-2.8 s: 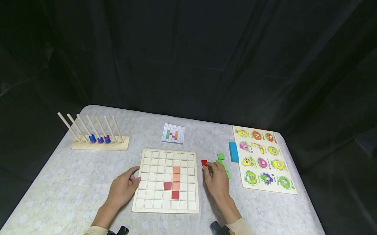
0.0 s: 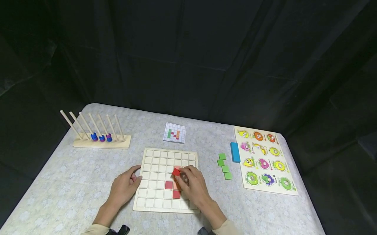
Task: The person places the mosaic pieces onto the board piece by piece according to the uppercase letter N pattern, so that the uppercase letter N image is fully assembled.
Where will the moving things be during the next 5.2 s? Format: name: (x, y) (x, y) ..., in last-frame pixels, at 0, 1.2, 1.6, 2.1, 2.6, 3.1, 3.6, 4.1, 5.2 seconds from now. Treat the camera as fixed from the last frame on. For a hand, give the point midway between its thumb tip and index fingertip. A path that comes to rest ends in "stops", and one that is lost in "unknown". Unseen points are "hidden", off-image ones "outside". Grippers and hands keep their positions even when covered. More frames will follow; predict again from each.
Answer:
red square mosaic tile: (176, 172) (162, 176) stops
right hand: (185, 171) (171, 173) (171, 173) (170, 173) (180, 168) (210, 159) (227, 154) stops

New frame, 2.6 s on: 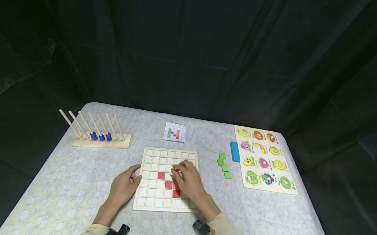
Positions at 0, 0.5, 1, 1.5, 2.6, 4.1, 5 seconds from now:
green square mosaic tile: (222, 156) (222, 156) (222, 156) (222, 156) (220, 156) (195, 160) (161, 168)
right hand: (180, 167) (210, 159) (227, 154) (227, 154) (225, 154) (201, 158) (168, 167)

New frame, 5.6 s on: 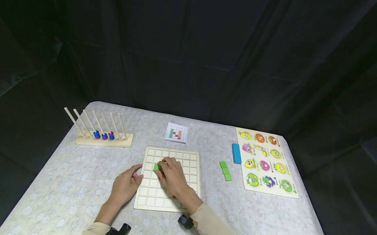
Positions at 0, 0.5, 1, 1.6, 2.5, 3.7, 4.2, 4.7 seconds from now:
right hand: (165, 166) (164, 164) (164, 164) (163, 165) (202, 161) (228, 161) stops

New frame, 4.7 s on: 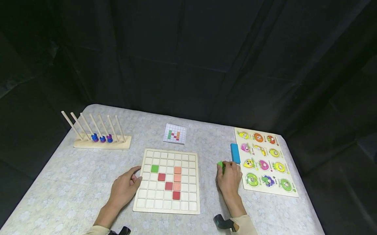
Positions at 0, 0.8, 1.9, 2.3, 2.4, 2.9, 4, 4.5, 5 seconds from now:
green square mosaic tile: (220, 164) (219, 164) (192, 166) (172, 171) (168, 172) (154, 175) stops
right hand: (226, 161) (225, 161) (198, 164) (180, 168) (176, 169) (163, 173) (161, 174) (177, 170) (215, 163)

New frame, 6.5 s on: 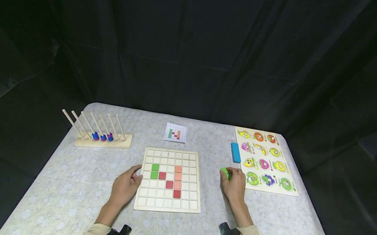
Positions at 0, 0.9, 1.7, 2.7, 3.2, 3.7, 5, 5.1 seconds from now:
green square mosaic tile: (224, 170) (222, 169) (189, 175) (157, 183) (153, 184) stops
right hand: (229, 167) (227, 166) (195, 172) (165, 179) (161, 180) stops

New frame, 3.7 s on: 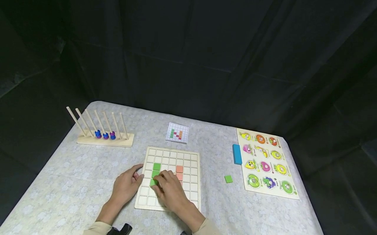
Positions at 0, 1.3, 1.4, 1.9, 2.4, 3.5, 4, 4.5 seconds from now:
right hand: (161, 180) (162, 180) (162, 180) (186, 171) (217, 170) (233, 175) stops

